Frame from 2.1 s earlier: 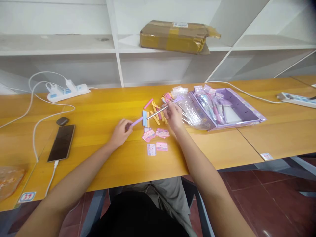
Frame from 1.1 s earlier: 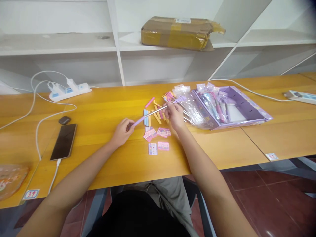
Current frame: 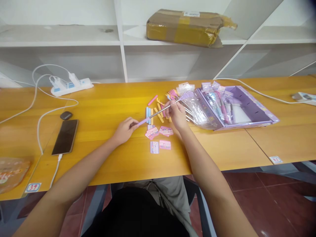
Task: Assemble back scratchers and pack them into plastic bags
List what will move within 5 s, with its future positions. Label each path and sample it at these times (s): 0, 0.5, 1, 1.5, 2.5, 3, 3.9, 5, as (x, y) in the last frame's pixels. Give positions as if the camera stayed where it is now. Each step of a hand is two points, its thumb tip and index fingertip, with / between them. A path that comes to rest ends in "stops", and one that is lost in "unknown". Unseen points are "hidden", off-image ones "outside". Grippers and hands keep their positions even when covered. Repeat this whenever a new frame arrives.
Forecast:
purple telescopic back scratcher: (159, 111) (158, 114) (157, 114) (153, 115) (153, 114) (154, 119) (149, 121) (145, 118)
left hand: (138, 125)/(139, 126) (138, 127)/(141, 128) (139, 127)/(140, 129) (138, 127)/(139, 131) (139, 126)/(141, 127) (141, 129)/(143, 131) (140, 130)/(139, 134) (137, 124)/(137, 127)
right hand: (172, 100)/(166, 108) (170, 102)/(161, 110) (164, 105)/(156, 112) (159, 108)/(151, 117) (164, 105)/(153, 112) (168, 103)/(155, 113) (161, 107)/(150, 119) (154, 116)/(155, 106)

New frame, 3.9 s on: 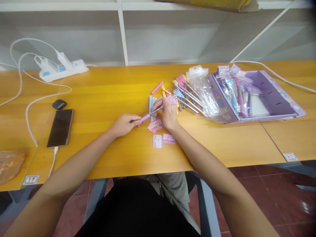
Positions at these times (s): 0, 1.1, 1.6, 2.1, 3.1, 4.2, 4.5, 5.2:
purple telescopic back scratcher: (153, 113) (147, 108) (155, 125) (159, 129) (148, 143) (153, 139) (164, 150) (169, 150)
left hand: (142, 121)/(140, 127) (138, 115)/(138, 119) (138, 133)/(132, 129) unknown
right hand: (168, 96)/(154, 110) (158, 107)/(160, 94) (175, 124)/(169, 123) (261, 141)/(246, 138) (178, 146)/(170, 145) (215, 147)/(210, 146) (280, 157)/(276, 157) (257, 154)/(254, 151)

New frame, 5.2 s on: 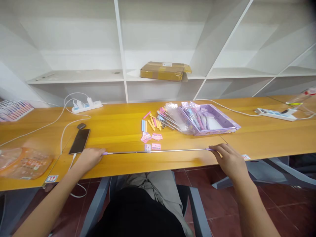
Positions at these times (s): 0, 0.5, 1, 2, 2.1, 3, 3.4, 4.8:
purple telescopic back scratcher: (156, 151) (145, 157) (143, 158) (152, 146) (153, 146) (147, 137) (136, 126) hidden
clear plastic bag: hidden hidden hidden hidden hidden hidden (177, 115) (155, 114)
left hand: (102, 153)/(101, 157) (135, 157)/(133, 161) (134, 159)/(131, 162) (100, 146)/(98, 151) (99, 147)/(97, 151) (143, 141)/(139, 145) (136, 130)/(135, 136) unknown
right hand: (211, 150)/(209, 150) (157, 153)/(156, 156) (153, 155)/(153, 158) (204, 144)/(203, 144) (206, 145)/(205, 145) (155, 131)/(155, 131) (176, 119)/(181, 117) (156, 121)/(157, 121)

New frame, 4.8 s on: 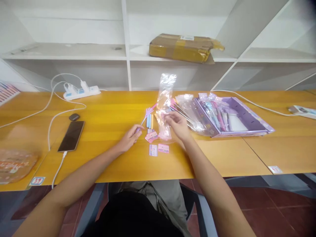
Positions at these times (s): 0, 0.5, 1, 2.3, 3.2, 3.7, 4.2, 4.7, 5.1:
purple telescopic back scratcher: hidden (145, 125) (170, 114) (148, 130) (135, 125) (128, 123) (124, 122) (130, 123) (132, 124)
clear plastic bag: (165, 105) (138, 114) (118, 108) (119, 113) (120, 118) (126, 122) (123, 120) (127, 120) (129, 121)
right hand: (166, 116)/(166, 115) (149, 125)/(147, 126) (170, 112)/(165, 116) (150, 132)/(149, 137) (153, 134)/(152, 130) (149, 128)/(147, 130) (152, 130)/(150, 125) (148, 135)/(149, 134) (146, 136)/(149, 135)

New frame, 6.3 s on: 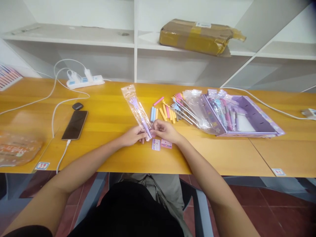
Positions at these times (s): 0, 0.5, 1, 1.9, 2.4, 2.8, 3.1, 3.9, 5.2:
purple telescopic back scratcher: (141, 117) (138, 128) (136, 139) (133, 147) (132, 154) (134, 158) (135, 160) (135, 161) (137, 157)
clear plastic bag: (138, 113) (136, 123) (136, 136) (133, 147) (132, 154) (134, 158) (135, 160) (134, 162) (136, 159)
pink label card: hidden hidden (158, 128) (155, 124) (149, 124) (151, 122) (150, 121) (145, 126) (146, 125)
left hand: (150, 135)/(148, 135) (137, 116)/(138, 121) (139, 116)/(138, 120) (138, 115)/(138, 121) (143, 115)/(141, 125) (147, 122)/(149, 126) (149, 126)/(150, 125) (149, 128)/(148, 128) (149, 128)/(148, 128)
right hand: (150, 132)/(157, 130) (146, 143)/(155, 140) (164, 129)/(166, 126) (159, 124)/(158, 125) (154, 128)/(156, 128) (155, 122)/(156, 124) (154, 122)/(154, 120) (151, 130)/(147, 125) (154, 129)/(148, 126)

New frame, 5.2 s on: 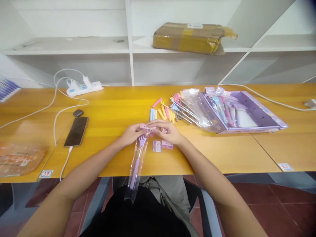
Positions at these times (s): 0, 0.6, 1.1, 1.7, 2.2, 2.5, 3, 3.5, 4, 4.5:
purple telescopic back scratcher: (138, 160) (140, 159) (140, 160) (146, 152) (160, 124) (226, 85) (229, 107) (232, 112) stops
clear plastic bag: (138, 161) (140, 160) (140, 162) (146, 151) (159, 118) (240, 69) (228, 104) (232, 109) stops
pink label card: (145, 127) (144, 126) (144, 126) (138, 121) (158, 92) (274, 17) hidden hidden hidden hidden
left hand: (149, 130)/(148, 129) (147, 127)/(149, 127) (144, 124)/(147, 126) (136, 117)/(140, 121) (135, 116)/(141, 120) (136, 117)/(142, 122) (139, 119)/(144, 123) (140, 120)/(143, 124) (142, 132)/(144, 126) (142, 131)/(144, 126)
right hand: (154, 130)/(147, 128) (154, 133)/(146, 127) (156, 129)/(148, 129) (143, 144)/(148, 143) (161, 120)/(161, 118) (230, 80)/(240, 86) (226, 109)/(224, 109) (218, 95)/(214, 90) (184, 109)/(182, 107) (184, 113)/(182, 110)

